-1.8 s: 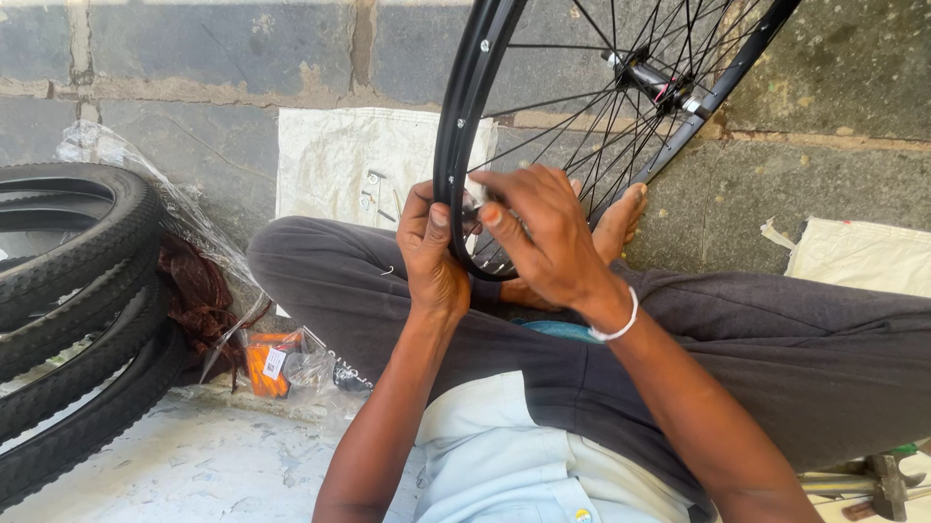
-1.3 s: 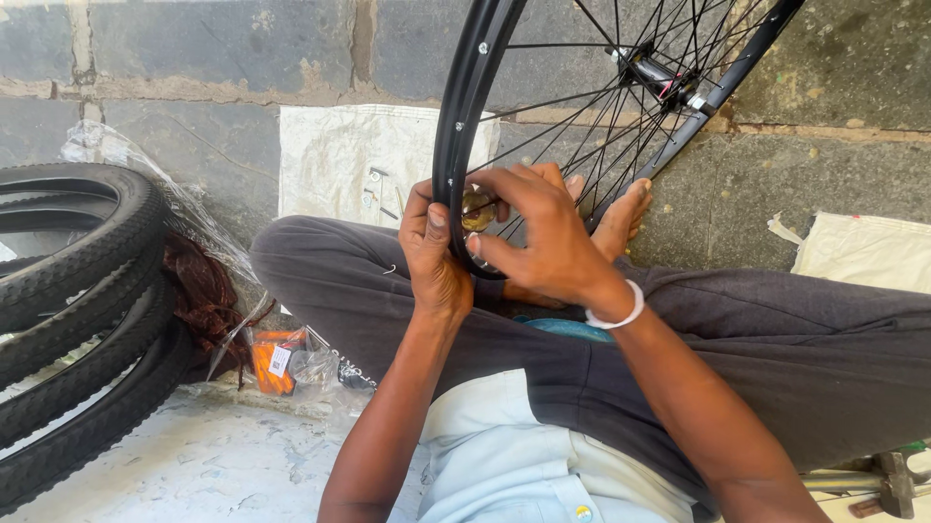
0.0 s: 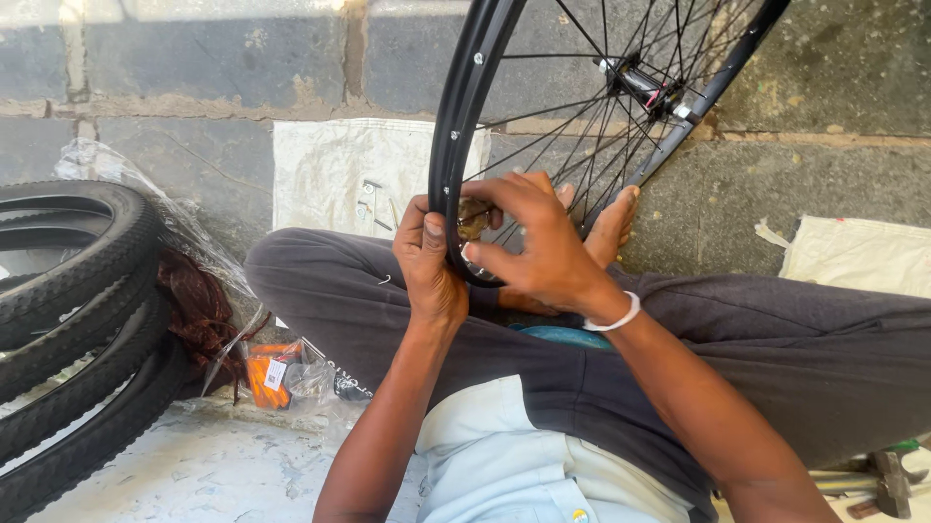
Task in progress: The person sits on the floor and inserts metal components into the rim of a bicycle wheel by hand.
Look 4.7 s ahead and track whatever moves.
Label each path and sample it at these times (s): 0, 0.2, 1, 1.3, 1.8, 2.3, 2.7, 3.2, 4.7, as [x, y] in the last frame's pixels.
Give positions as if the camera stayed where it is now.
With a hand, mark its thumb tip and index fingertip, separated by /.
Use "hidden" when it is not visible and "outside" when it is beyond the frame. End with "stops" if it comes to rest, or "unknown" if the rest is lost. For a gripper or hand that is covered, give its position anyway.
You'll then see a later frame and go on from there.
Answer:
black spoked bicycle wheel: [626, 81] [627, 85] [630, 92] [613, 92] [607, 85] [617, 87] stops
round metal spoke wrench: [473, 218] [476, 222] [513, 205] [454, 215] [452, 212] [458, 215] [455, 207] [519, 190] [461, 218]
left hand: [431, 218]/[449, 206] [435, 223]/[452, 211] [432, 204]/[448, 215] [417, 220]/[428, 209] [410, 210]/[425, 200] [411, 216]/[427, 207] [411, 209]/[432, 201] [405, 179]/[442, 198] [416, 222]/[437, 205]
right hand: [474, 243]/[467, 205] [484, 231]/[486, 194] [504, 228]/[522, 195] [477, 256]/[460, 193] [456, 241]/[449, 210] [465, 229]/[447, 165] [462, 251]/[449, 183] [510, 214]/[528, 178] [466, 239]/[463, 209]

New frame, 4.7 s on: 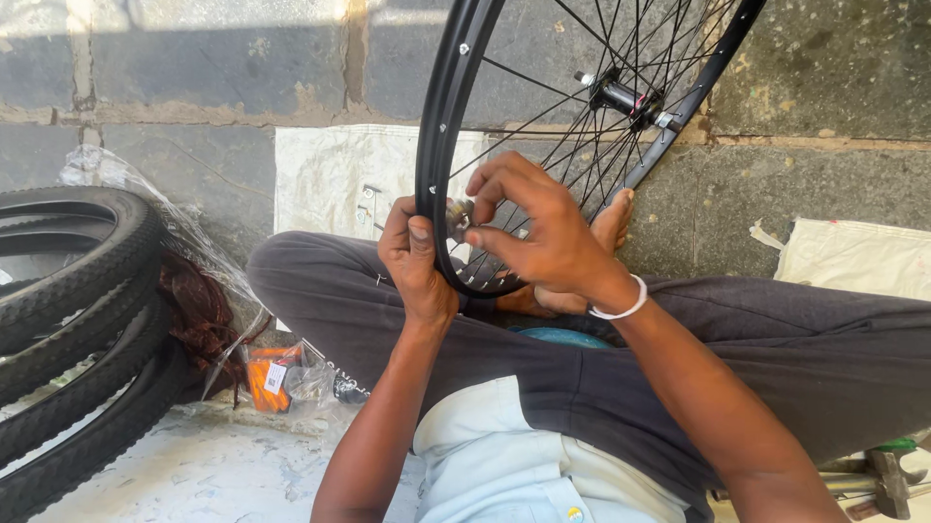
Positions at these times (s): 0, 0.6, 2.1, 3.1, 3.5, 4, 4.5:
black spoked bicycle wheel: [605, 96] [605, 93] [601, 93] [607, 97] [601, 92] [657, 95] [586, 63]
round metal spoke wrench: [460, 218] [461, 215] [452, 206] [450, 216] [527, 163] [599, 112] [655, 74]
left hand: [416, 222]/[436, 205] [419, 221]/[440, 205] [402, 206]/[436, 204] [408, 204]/[427, 196] [418, 209]/[440, 185] [466, 232]/[490, 208] [394, 164]/[420, 145]
right hand: [464, 239]/[461, 209] [465, 239]/[464, 215] [450, 216]/[455, 166] [452, 226]/[450, 185] [644, 186]/[653, 167] [665, 153]/[670, 146] [655, 113]/[650, 75]

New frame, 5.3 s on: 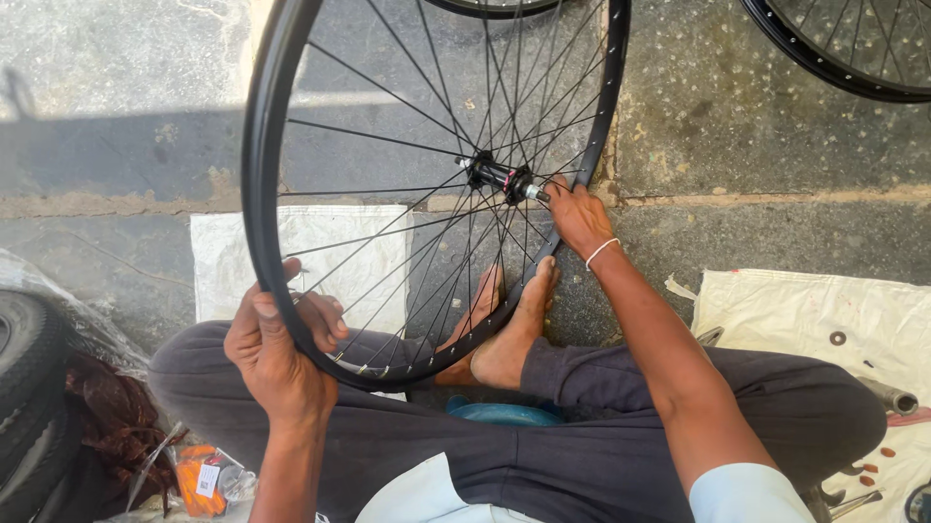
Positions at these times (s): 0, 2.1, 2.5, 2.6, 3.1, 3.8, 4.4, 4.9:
black spoked bicycle wheel: [465, 169] hidden [772, 168] [743, 207] [567, 274] [501, 246] [490, 245] [487, 243]
round metal spoke wrench: hidden hidden hidden [519, 343] [548, 398] [365, 353] [324, 362] [326, 353]
right hand: [549, 195]/[541, 178] [503, 181]/[513, 155] [500, 280]/[508, 274] [504, 326]/[502, 323] [548, 424]/[554, 401] [359, 373]/[376, 346] [347, 386]/[328, 341] [332, 367]/[332, 334]

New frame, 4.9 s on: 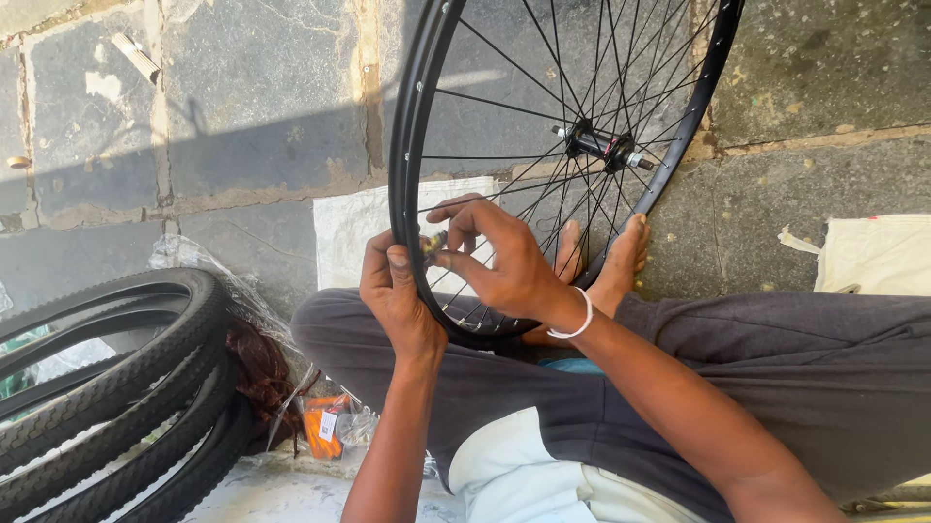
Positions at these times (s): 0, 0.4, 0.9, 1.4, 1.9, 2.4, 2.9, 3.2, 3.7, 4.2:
black spoked bicycle wheel: [579, 142] [581, 142] [581, 141] [579, 143] [586, 131] [582, 128] [579, 130] [584, 132] [573, 136] [558, 143]
round metal spoke wrench: [433, 247] [435, 245] [433, 242] [509, 231] [454, 270] [459, 269] [459, 267] [459, 266] [485, 233] [434, 274]
left hand: [392, 248]/[409, 234] [395, 250]/[414, 238] [397, 251]/[412, 236] [406, 231]/[447, 245] [420, 273]/[440, 263] [424, 269]/[445, 257] [420, 268]/[443, 254] [421, 267]/[443, 254] [398, 241]/[428, 253] [396, 274]/[421, 272]
right hand: [439, 261]/[438, 230] [443, 254]/[433, 220] [440, 270]/[428, 222] [490, 255]/[511, 225] [464, 285]/[457, 260] [465, 291]/[453, 252] [470, 277]/[456, 239] [464, 275]/[454, 242] [475, 260]/[482, 234] [454, 289]/[436, 267]

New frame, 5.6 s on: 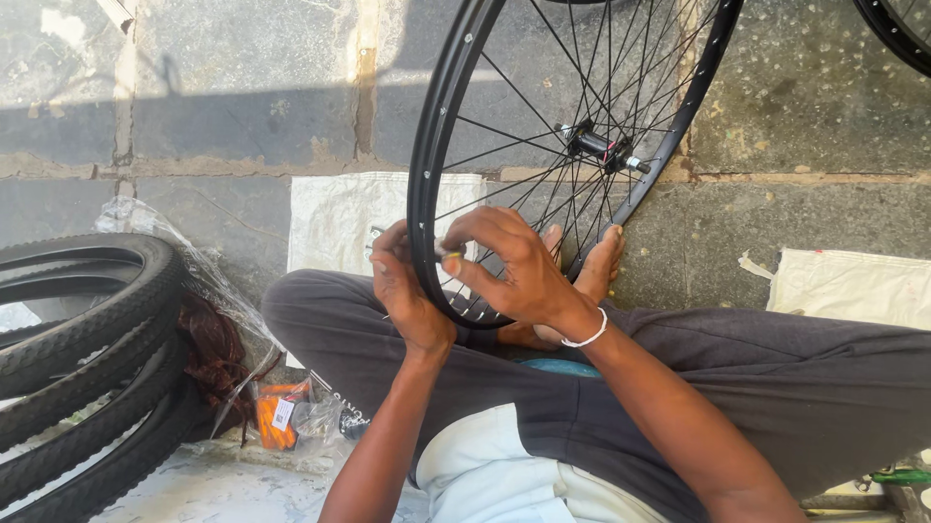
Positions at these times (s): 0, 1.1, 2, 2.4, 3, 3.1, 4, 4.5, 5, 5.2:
round metal spoke wrench: [449, 254] [446, 247] [452, 244] [453, 241] [463, 225] [450, 233] [431, 235] stops
left hand: [374, 252]/[416, 232] [407, 247]/[426, 234] [410, 241]/[434, 236] [410, 242]/[434, 235] [415, 232]/[439, 248] [409, 240]/[431, 249] [393, 237]/[415, 233] stops
right hand: [455, 268]/[453, 240] [455, 266]/[451, 233] [457, 258]/[454, 215] [453, 262]/[449, 212] [459, 251]/[466, 211] [454, 267]/[451, 214] [438, 260]/[427, 217] [447, 247]/[440, 212] [444, 252]/[436, 216] [441, 252]/[444, 221]

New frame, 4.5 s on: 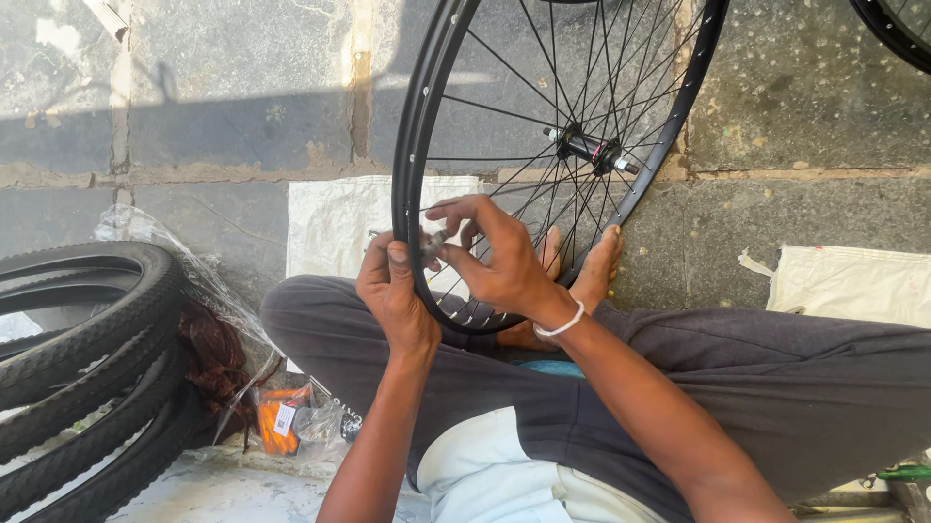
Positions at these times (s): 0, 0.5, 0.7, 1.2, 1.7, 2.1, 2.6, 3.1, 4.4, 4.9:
round metal spoke wrench: [432, 244] [434, 243] [430, 240] [450, 222] [446, 261] [442, 263] [448, 261] [446, 260] [469, 237] [439, 257]
left hand: [395, 248]/[413, 237] [394, 248]/[414, 240] [394, 246]/[417, 241] [369, 217]/[419, 225] [410, 257]/[430, 257] [406, 257]/[425, 265] [408, 255]/[428, 250] [408, 251]/[431, 250] [400, 221]/[428, 239] [401, 251]/[417, 260]
right hand: [443, 253]/[435, 219] [440, 258]/[431, 222] [437, 258]/[440, 227] [447, 249]/[455, 222] [461, 282]/[453, 244] [458, 264]/[453, 247] [455, 279]/[454, 242] [453, 283]/[445, 242] [465, 257]/[475, 234] [457, 275]/[442, 246]

